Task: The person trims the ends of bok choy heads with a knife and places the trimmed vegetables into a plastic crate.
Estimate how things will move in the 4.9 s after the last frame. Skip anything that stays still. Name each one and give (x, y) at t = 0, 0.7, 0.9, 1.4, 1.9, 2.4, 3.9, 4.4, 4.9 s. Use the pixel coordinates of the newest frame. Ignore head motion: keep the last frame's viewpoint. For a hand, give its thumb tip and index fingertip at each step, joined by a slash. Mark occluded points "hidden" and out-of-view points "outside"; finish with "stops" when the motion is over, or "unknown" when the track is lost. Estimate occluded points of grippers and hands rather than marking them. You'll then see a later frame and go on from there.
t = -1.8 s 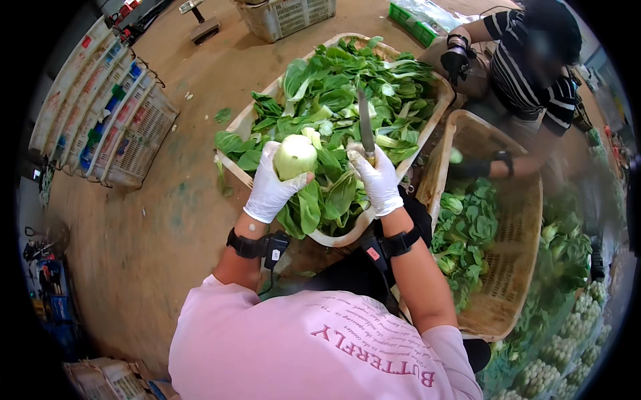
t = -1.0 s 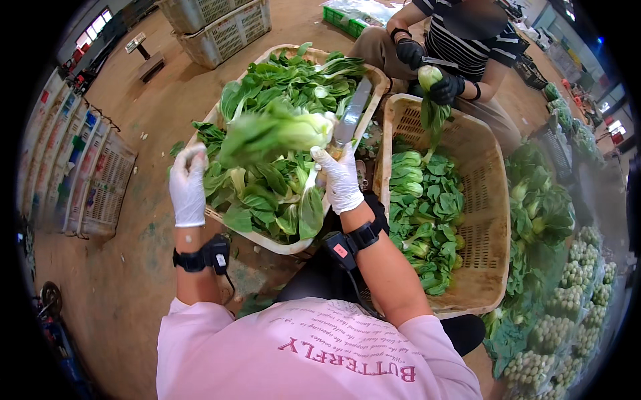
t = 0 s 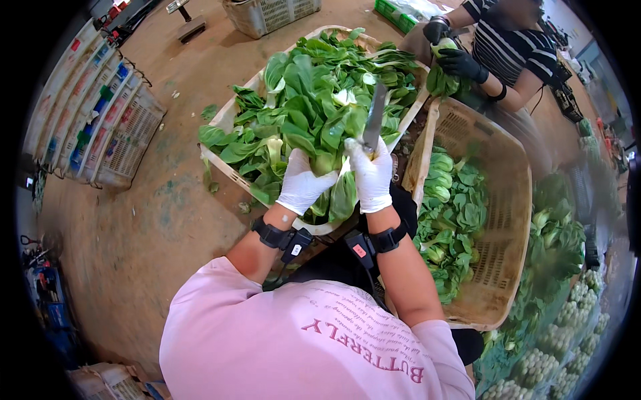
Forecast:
knife with wooden handle: (374, 123) (396, 129) (355, 135) (345, 127) (340, 127) (369, 124) (355, 134) (551, 303) (482, 225)
bok choy head: (317, 135) (286, 145) (289, 146) (267, 136) (279, 133) (275, 132) (280, 141) (548, 265) hidden
left hand: (335, 168)/(320, 144) (315, 176)/(311, 155) (312, 178)/(306, 154) (295, 156)/(293, 126) (306, 149)/(311, 135) (273, 136)/(298, 118) (322, 177)/(323, 154) (325, 205)/(338, 200) (302, 181)/(310, 158)
right hand: (356, 140)/(360, 138) (371, 144)/(368, 134) (341, 150)/(344, 145) (331, 151)/(337, 140) (325, 151)/(332, 144) (349, 138)/(363, 129) (333, 170)/(340, 140) (542, 298)/(542, 287) (469, 242)/(482, 233)

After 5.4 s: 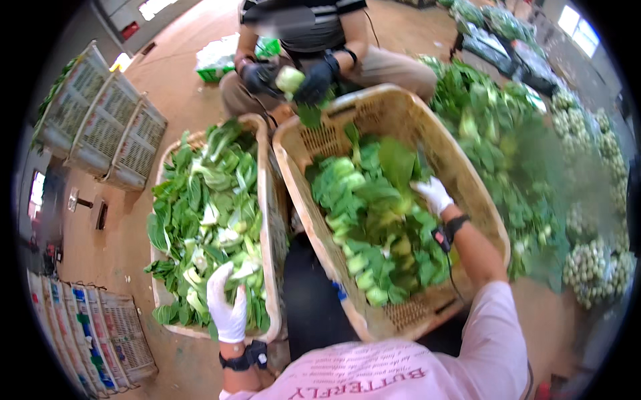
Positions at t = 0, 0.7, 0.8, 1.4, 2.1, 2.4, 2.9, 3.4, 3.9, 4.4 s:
knife with wooden handle: (423, 168) (275, 262) (243, 286) (230, 229) (252, 251) (243, 260) (248, 263) (263, 300) (349, 271) (539, 168)
bok choy head: (393, 185) (238, 310) (237, 311) (201, 300) (183, 272) (192, 280) (200, 289) (192, 301) (283, 310) (533, 151)
left hand: (242, 291)/(231, 270) (242, 315)/(221, 285) (245, 319)/(223, 288) (226, 315)/(192, 296) (216, 300)/(212, 280) (241, 300)/(228, 278) (221, 307)/(225, 283) (231, 332)/(230, 290) (321, 283)/(310, 237) (280, 293)/(308, 254)
right hand: (411, 184)/(412, 181) (287, 284)/(287, 277) (268, 297)/(261, 288) (241, 269)/(247, 259) (243, 291)/(240, 265) (244, 300)/(236, 272) (252, 296)/(242, 276) (254, 308)/(252, 289) (382, 281)/(347, 272) (522, 162)/(513, 160)

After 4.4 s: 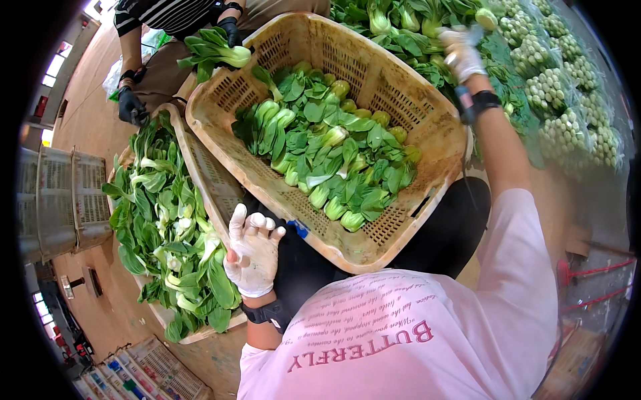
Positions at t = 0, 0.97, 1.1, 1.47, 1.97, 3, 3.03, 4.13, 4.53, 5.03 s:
knife with wooden handle: (469, 40) (317, 124) (283, 150) (203, 212) (184, 312) (161, 255) (173, 265) (185, 299) (194, 311) (202, 336)
bok choy head: hidden (310, 143) (257, 189) (201, 280) (185, 304) (216, 302) (218, 300) (230, 337) (232, 349) (207, 333)
bok choy leaf: hidden hidden hidden hidden hidden hidden hidden (264, 331) (288, 302) (138, 283)
left hand: (227, 258)/(240, 208) (322, 225)/(323, 186) (309, 223)/(285, 188) (172, 308)/(174, 253) (198, 290)/(163, 302) (182, 307)/(186, 285) (184, 303)/(186, 281) (237, 341)/(217, 299) (242, 361)/(228, 320) (217, 335)/(190, 314)
right hand: (446, 37)/(436, 39) (327, 143)/(340, 155) (286, 166)/(295, 178) (236, 236)/(196, 206) (198, 291)/(194, 292) (186, 279)/(174, 257) (197, 291)/(179, 263) (228, 325)/(205, 309) (215, 313)/(204, 306) (205, 318)/(196, 313)

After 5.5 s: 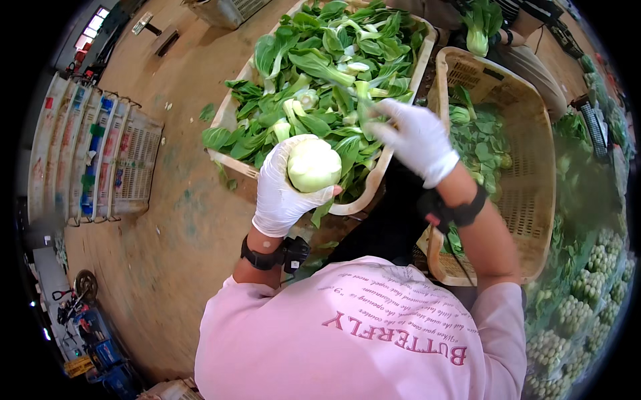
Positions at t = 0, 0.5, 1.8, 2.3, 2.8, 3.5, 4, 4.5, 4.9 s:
knife with wooden handle: (365, 108) (362, 141) (580, 266) (573, 201) (400, 157) (360, 100) (360, 112) (580, 263) (533, 196)
bok choy head: (314, 170) (355, 179) hidden hidden hidden hidden hidden hidden hidden
bok choy head: hidden hidden (490, 210) (500, 205) (403, 136) (260, 146) (371, 192) (561, 258) hidden
left hand: (340, 191)/(311, 144) (364, 180)/(353, 131) (488, 222)/(488, 205) (510, 205)/(509, 181) (424, 163)/(404, 121) (289, 150)/(246, 122) (334, 139)/(339, 132) (328, 102)/(307, 65) (481, 143)/(481, 136)
right hand: (373, 129)/(377, 116) (369, 191)/(382, 130) (577, 265)/(579, 256) (555, 223)/(559, 213) (439, 170)/(448, 169) (374, 113)/(377, 110) (361, 158)/(345, 136) (581, 255)/(575, 245) (523, 199)/(521, 195)

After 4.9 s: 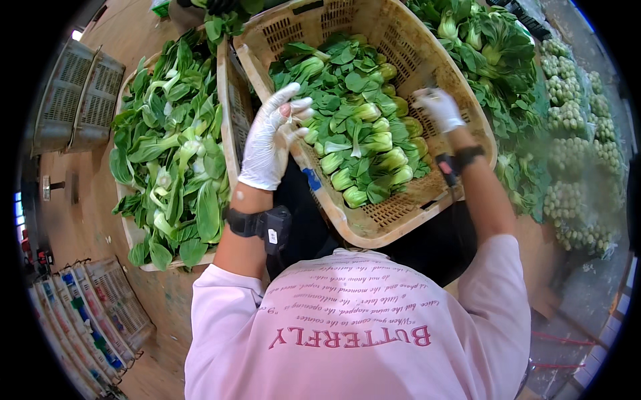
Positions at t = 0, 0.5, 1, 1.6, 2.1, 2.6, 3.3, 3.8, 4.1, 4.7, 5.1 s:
knife with wooden handle: (431, 88) hidden hidden (361, 67) (185, 224) (201, 129) (176, 147) (154, 199) (168, 223) (163, 237) (175, 247)
bok choy head: hidden (371, 113) (367, 115) (300, 99) (189, 223) (142, 257) (188, 195) (187, 248) (190, 261) (181, 261) (186, 258)
left hand: (282, 108)/(294, 93) (296, 108)/(308, 102) (303, 107)/(314, 104) (346, 134)/(301, 77) (195, 227)/(175, 184) (158, 268)/(132, 235) (183, 214)/(147, 200) (183, 254)/(172, 209) (184, 261)/(172, 225) (169, 276)/(164, 227) (184, 257)/(170, 229)
right hand: (421, 99)/(417, 96) (376, 121)/(367, 104) (374, 120)/(366, 104) (364, 106)/(355, 100) (209, 194)/(201, 188) (205, 140)/(212, 128) (183, 191)/(186, 165) (182, 228)/(162, 207) (179, 232)/(164, 227) (173, 223)/(160, 218) (189, 228)/(179, 222)

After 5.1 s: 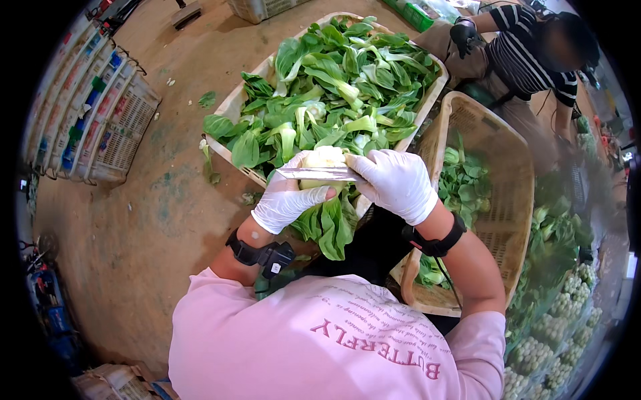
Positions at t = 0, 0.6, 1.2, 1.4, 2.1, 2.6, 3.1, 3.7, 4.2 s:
knife with wooden handle: (322, 174) (421, 149) (483, 224) (499, 242) (515, 280) (534, 286) (547, 307) (503, 391) (421, 345)
bok choy head: (325, 192) (352, 175) (449, 192) (456, 205) (495, 251) hidden hidden hidden hidden
bok choy head: hidden hidden hidden hidden hidden hidden hidden (465, 338) (412, 331)
left hand: (338, 194)/(331, 158) (355, 199)/(355, 142) (380, 199)/(373, 143) (421, 218)/(422, 161) (466, 213)/(471, 202) (467, 227)/(463, 221) (412, 222)/(412, 208) (397, 217)/(392, 208) (393, 215)/(388, 203)
right hand: (354, 178)/(361, 167) (406, 179)/(405, 161) (485, 225)/(474, 202) (479, 259)/(489, 219) (516, 284)/(509, 269) (543, 289)/(541, 274) (554, 308)/(555, 293) (505, 383)/(502, 382) (414, 332)/(414, 343)

